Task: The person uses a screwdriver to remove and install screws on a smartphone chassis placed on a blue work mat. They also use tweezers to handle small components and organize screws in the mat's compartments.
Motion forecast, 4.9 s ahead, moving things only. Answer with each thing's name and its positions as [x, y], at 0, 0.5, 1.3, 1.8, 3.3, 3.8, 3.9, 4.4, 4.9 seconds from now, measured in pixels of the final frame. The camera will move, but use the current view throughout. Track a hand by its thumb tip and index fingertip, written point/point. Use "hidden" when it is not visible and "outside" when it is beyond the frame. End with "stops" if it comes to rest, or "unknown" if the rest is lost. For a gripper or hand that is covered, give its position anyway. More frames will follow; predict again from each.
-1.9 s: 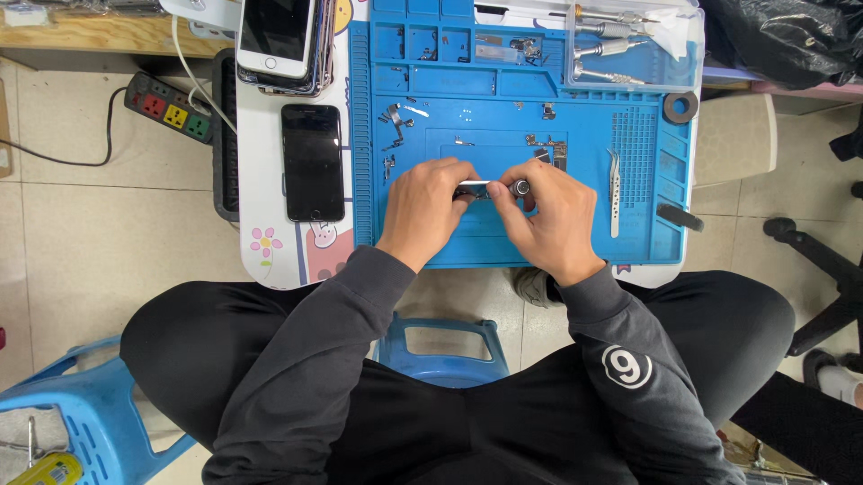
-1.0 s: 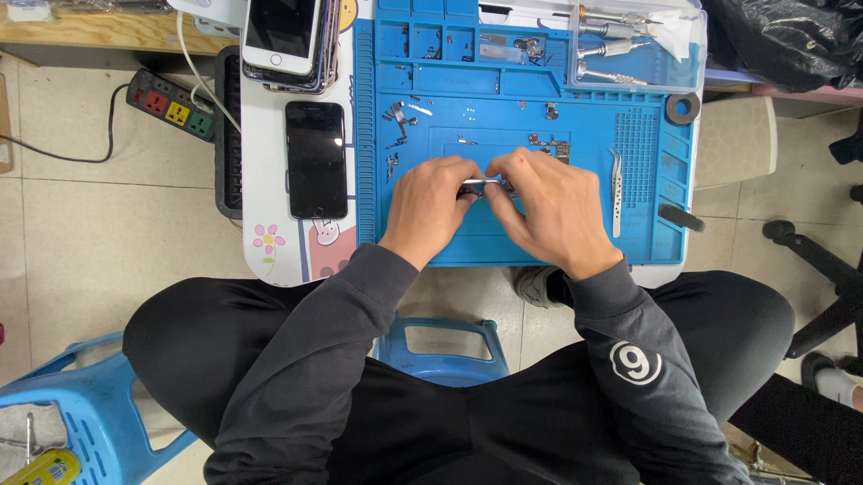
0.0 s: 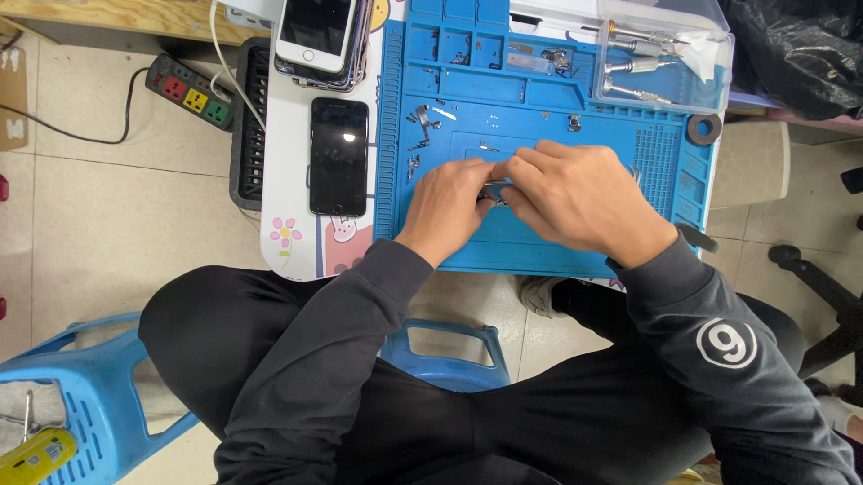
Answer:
left hand: [486, 201]/[498, 184] [485, 199]/[497, 181] [484, 200]/[499, 180] [485, 201]/[499, 183] [487, 201]/[501, 156] [489, 200]/[495, 147] [490, 199]/[492, 144] [489, 197]/[492, 145] [487, 198]/[495, 156]
right hand: [505, 183]/[525, 194] [516, 187]/[518, 183] [514, 190]/[523, 188] [509, 187]/[514, 182] [521, 164]/[516, 162] [511, 159]/[516, 164] [512, 165]/[512, 164] stops

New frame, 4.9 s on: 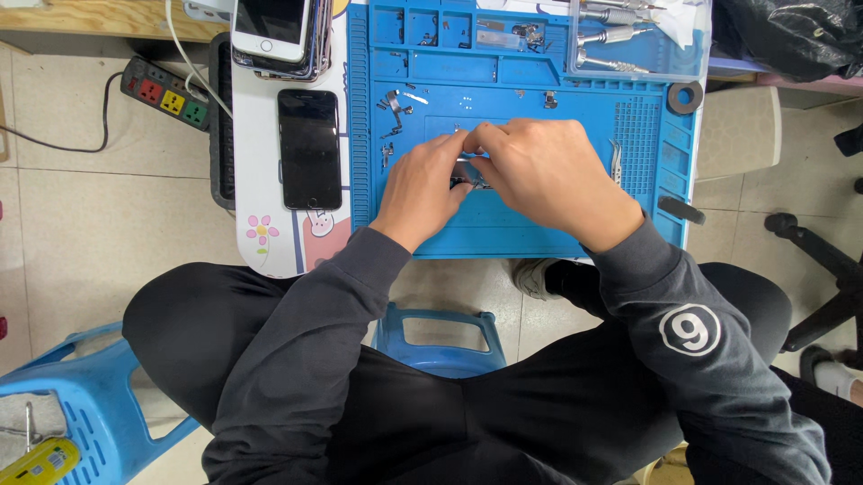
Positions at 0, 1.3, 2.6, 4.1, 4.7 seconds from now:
opened smartphone chassis: [489, 172] [493, 178] [503, 183] [507, 179] [509, 178]
blue and silver precision screwdriver: hidden hidden [636, 115] [548, 70] [518, 81]
left hand: [465, 183]/[470, 140] [455, 193]/[470, 151] [458, 195]/[478, 176] [494, 164]/[485, 187] [493, 165]/[487, 182]
right hand: [483, 154]/[486, 152] [479, 167]/[488, 164] [625, 98]/[650, 107] [550, 72]/[535, 65] [537, 62]/[518, 73]

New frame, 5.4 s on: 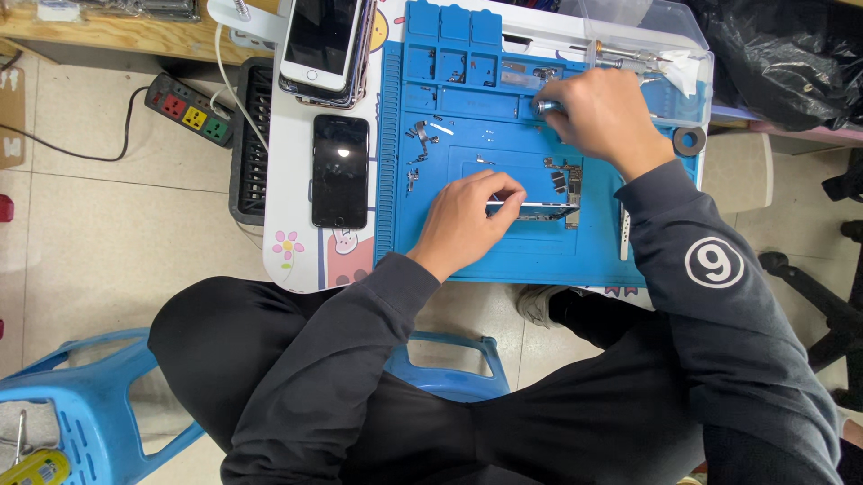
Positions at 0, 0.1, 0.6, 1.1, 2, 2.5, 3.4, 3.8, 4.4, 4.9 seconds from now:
opened smartphone chassis: [529, 210] [528, 210] [527, 211] [528, 211] [532, 213] [539, 216] [542, 220] stops
blue and silver precision screwdriver: [547, 106] [544, 108] [535, 114] [534, 115] [565, 205] [565, 209] [575, 226] [627, 200] [623, 176] [608, 184]
left hand: [518, 196]/[520, 207] [517, 196]/[521, 206] [514, 193]/[529, 197] [516, 194]/[528, 201] [532, 199]/[536, 198] [534, 202]/[539, 209] [533, 199]/[539, 207] [542, 203]/[537, 209] stops
right hand: [550, 110]/[544, 101] [543, 112]/[543, 105] [543, 113]/[540, 104] [543, 109]/[535, 103] [550, 207]/[550, 207] [555, 209]/[549, 212] [560, 221]/[544, 209] [604, 174]/[567, 172] [614, 162]/[588, 172] [585, 178]/[575, 187]

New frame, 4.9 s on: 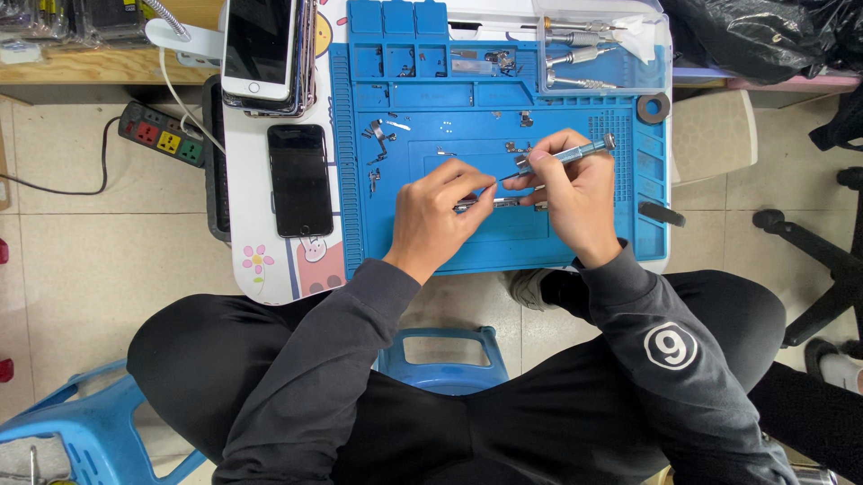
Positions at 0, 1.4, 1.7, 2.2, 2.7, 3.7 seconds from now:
left hand: [495, 183]/[494, 189] [494, 185]/[493, 190] [493, 185]/[492, 190] [493, 185]/[490, 190] [494, 185]/[491, 191] [493, 194]/[474, 184]

